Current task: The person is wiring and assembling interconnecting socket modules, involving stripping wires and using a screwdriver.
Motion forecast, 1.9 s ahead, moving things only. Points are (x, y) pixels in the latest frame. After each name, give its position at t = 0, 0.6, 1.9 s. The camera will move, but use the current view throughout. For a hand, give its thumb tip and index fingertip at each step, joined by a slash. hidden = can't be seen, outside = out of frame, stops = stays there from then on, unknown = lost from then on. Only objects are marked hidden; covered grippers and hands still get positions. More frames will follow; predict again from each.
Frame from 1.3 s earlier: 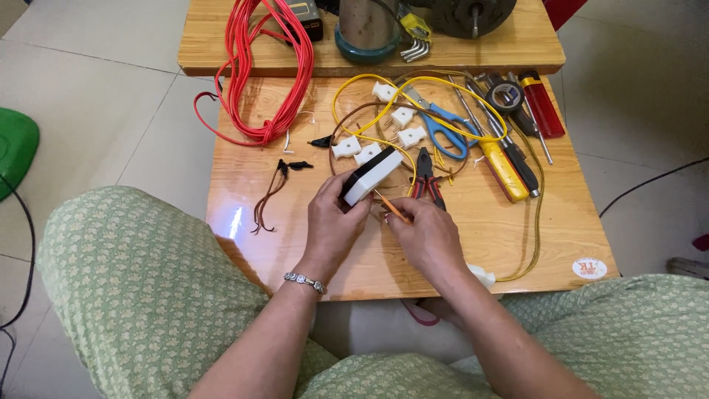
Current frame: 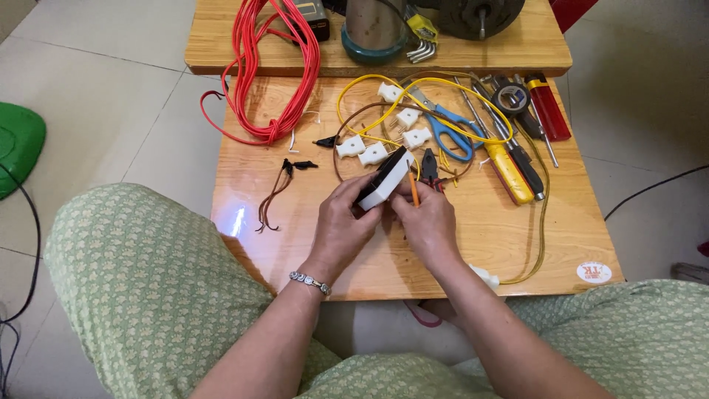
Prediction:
white and black socket box: (383, 180) (373, 168) (375, 169)
left hand: (382, 207)/(376, 175) (376, 188)/(367, 182) (377, 197)/(363, 173)
right hand: (392, 202)/(393, 196) (387, 190)/(386, 182) (384, 193)/(387, 188)

